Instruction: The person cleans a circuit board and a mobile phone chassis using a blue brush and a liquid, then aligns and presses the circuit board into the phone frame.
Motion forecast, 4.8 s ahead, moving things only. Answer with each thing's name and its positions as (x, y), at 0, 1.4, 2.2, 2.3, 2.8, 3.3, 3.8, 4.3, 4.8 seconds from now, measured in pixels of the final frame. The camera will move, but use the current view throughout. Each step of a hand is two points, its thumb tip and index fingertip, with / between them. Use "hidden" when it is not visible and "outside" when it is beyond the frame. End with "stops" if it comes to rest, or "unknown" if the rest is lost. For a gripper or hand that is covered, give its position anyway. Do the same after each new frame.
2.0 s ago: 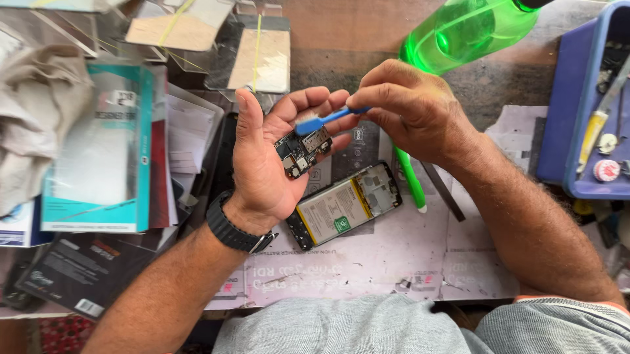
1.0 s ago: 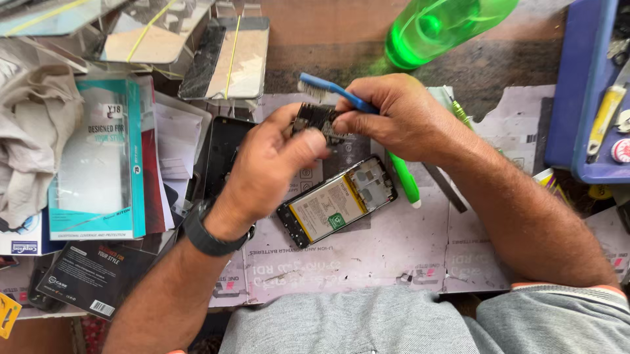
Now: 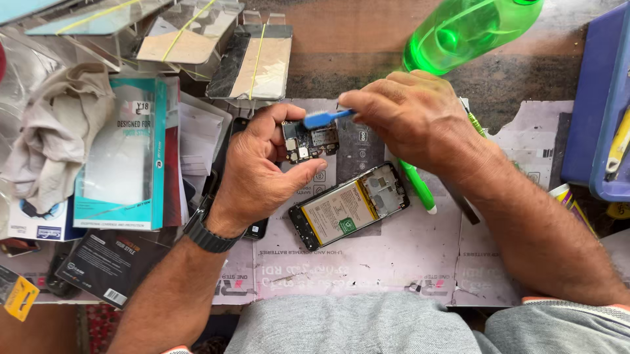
small phone circuit board: (310, 140) (301, 129) (298, 127) (299, 124) (303, 128) (305, 134) (320, 127) (331, 131) (325, 128)
blue toothbrush: (350, 112) (346, 113) (358, 114) (354, 120) (353, 111) (359, 105) (352, 101) (362, 105) (386, 105)
left hand: (322, 165)/(306, 119) (316, 152)/(290, 105) (315, 151)/(286, 105) (315, 148)/(286, 103) (319, 149)/(289, 105) (320, 155)/(293, 108) (338, 172)/(304, 96) (336, 170)/(311, 115) (315, 142)/(317, 123)
right hand: (361, 118)/(348, 98) (353, 119)/(349, 104) (356, 116)/(359, 103) (355, 123)/(355, 109) (354, 118)/(353, 102) (355, 112)/(355, 96) (346, 120)/(350, 101) (352, 119)/(358, 106) (350, 126)/(352, 104)

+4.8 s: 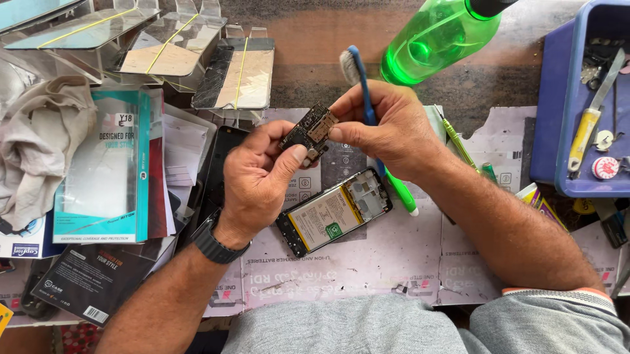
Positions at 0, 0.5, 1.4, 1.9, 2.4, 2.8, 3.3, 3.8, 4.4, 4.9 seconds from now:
small phone circuit board: (310, 135) (292, 147) (310, 135) (305, 131) (308, 133) (306, 136) (308, 139) (315, 130) (305, 148) (281, 157)
blue toothbrush: (369, 111) (335, 191) (367, 110) (363, 119) (361, 117) (360, 120) (362, 118) (371, 117) (350, 181) (325, 153)
left hand: (301, 149)/(303, 130) (281, 137)/(287, 119) (295, 144)/(298, 125) (293, 141)/(292, 120) (290, 140)/(295, 122) (287, 140)/(292, 125) (287, 141)/(292, 128) (283, 135)/(297, 128) (248, 145)/(303, 110) (252, 133)/(289, 115)
right hand: (335, 132)/(336, 112) (325, 158)/(320, 160) (338, 129)/(328, 122) (341, 150)/(324, 130) (338, 146)/(326, 134) (338, 149)/(323, 136) (336, 136)/(331, 136) (333, 141)/(335, 130) (324, 163)/(318, 142) (334, 170)/(320, 142)

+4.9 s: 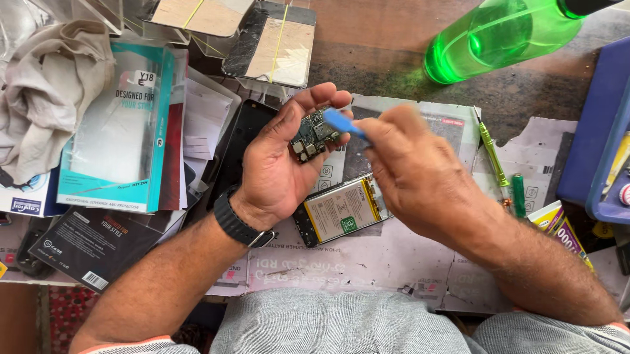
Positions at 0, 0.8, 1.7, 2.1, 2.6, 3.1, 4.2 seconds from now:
small phone circuit board: (315, 135) (304, 137) hidden hidden (354, 135) (332, 129) (321, 116)
blue toothbrush: (362, 136) (325, 120) (395, 120) (399, 112) (412, 98) (385, 128) (402, 109)
left hand: (289, 104)/(328, 90) (235, 90)/(328, 100) (335, 123)/(348, 110) (352, 128)/(353, 114) (335, 101)/(370, 85) (269, 79)/(351, 85) (254, 74)/(347, 59)
right hand: (369, 156)/(360, 123) (351, 144)/(331, 117) (399, 131)/(404, 114) (402, 121)/(412, 110) (404, 121)/(402, 90) (385, 144)/(377, 122) (404, 126)/(406, 103)

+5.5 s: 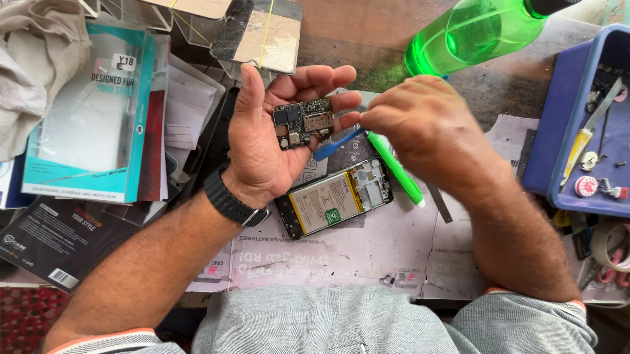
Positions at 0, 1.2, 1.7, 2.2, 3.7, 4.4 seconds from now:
blue toothbrush: (361, 129) (359, 127) (345, 130) (342, 128) (371, 122) (369, 125)
left hand: (236, 67)/(326, 75) (250, 75)/(328, 86) (247, 78)/(339, 85) (244, 80)/(342, 86) (254, 80)/(330, 82) (255, 82)/(329, 80)
right hand: (376, 120)/(364, 123) (372, 122)/(364, 119) (365, 137)/(354, 125) (349, 140)/(350, 127) (375, 132)/(382, 126) (370, 139)/(379, 131)

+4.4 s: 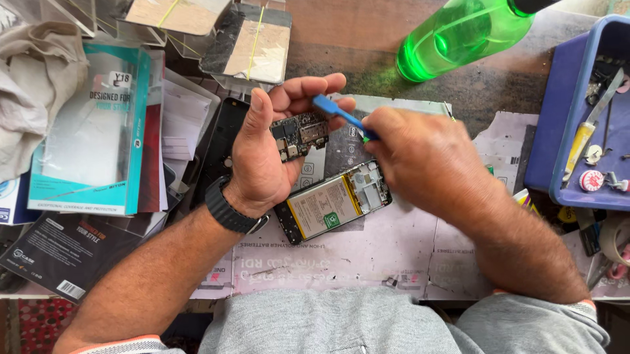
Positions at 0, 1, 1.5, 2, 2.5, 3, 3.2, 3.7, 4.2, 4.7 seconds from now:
small phone circuit board: (299, 135) (300, 136) (301, 139) (305, 146) (304, 147) (306, 149) (306, 148) (301, 145) stops
blue toothbrush: (365, 130) (361, 137) (346, 140) (350, 141) (343, 147) (331, 159) (330, 169) (348, 151) (362, 145) (356, 157)
left hand: (249, 93)/(324, 86) (246, 91)/(322, 90) (246, 93)/(328, 91) (249, 90)/(326, 92) (247, 94)/(327, 99) (254, 95)/(332, 107) (248, 94)/(329, 101) (237, 90)/(320, 98) stops
right hand: (366, 144)/(375, 135) (364, 148)/(372, 138) (352, 152)/(358, 142) (355, 152)/(361, 144) (359, 160)/(360, 158) (336, 173)/(345, 164) (344, 183)/(343, 171) (358, 159)/(364, 155) (379, 157)/(383, 153) (388, 159)/(380, 161)

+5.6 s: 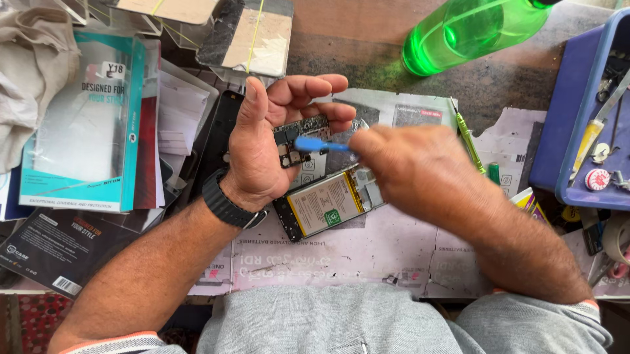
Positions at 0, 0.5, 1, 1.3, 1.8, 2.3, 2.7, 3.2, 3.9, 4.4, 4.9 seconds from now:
blue toothbrush: (348, 148) (358, 138) (336, 150) (338, 168) (335, 150) (329, 161) (346, 141) (330, 151) (330, 155) stops
left hand: (242, 82)/(324, 95) (238, 81)/(322, 93) (239, 85)/(327, 94) (238, 84)/(325, 94) (234, 83)/(331, 95) (235, 85)/(334, 95) (240, 87)/(336, 96) (247, 88)/(331, 96) (244, 83)/(325, 91) (247, 87)/(326, 87) (255, 91)/(327, 94)
right hand: (370, 154)/(361, 148) (382, 146)/(375, 146) (350, 159)/(348, 149) (369, 179)/(361, 174) (355, 156)/(350, 153) (343, 174)/(343, 164) (355, 158)/(360, 146) (337, 170)/(339, 150) (337, 174)/(339, 157) (345, 171)/(345, 152) (340, 171)/(345, 157)

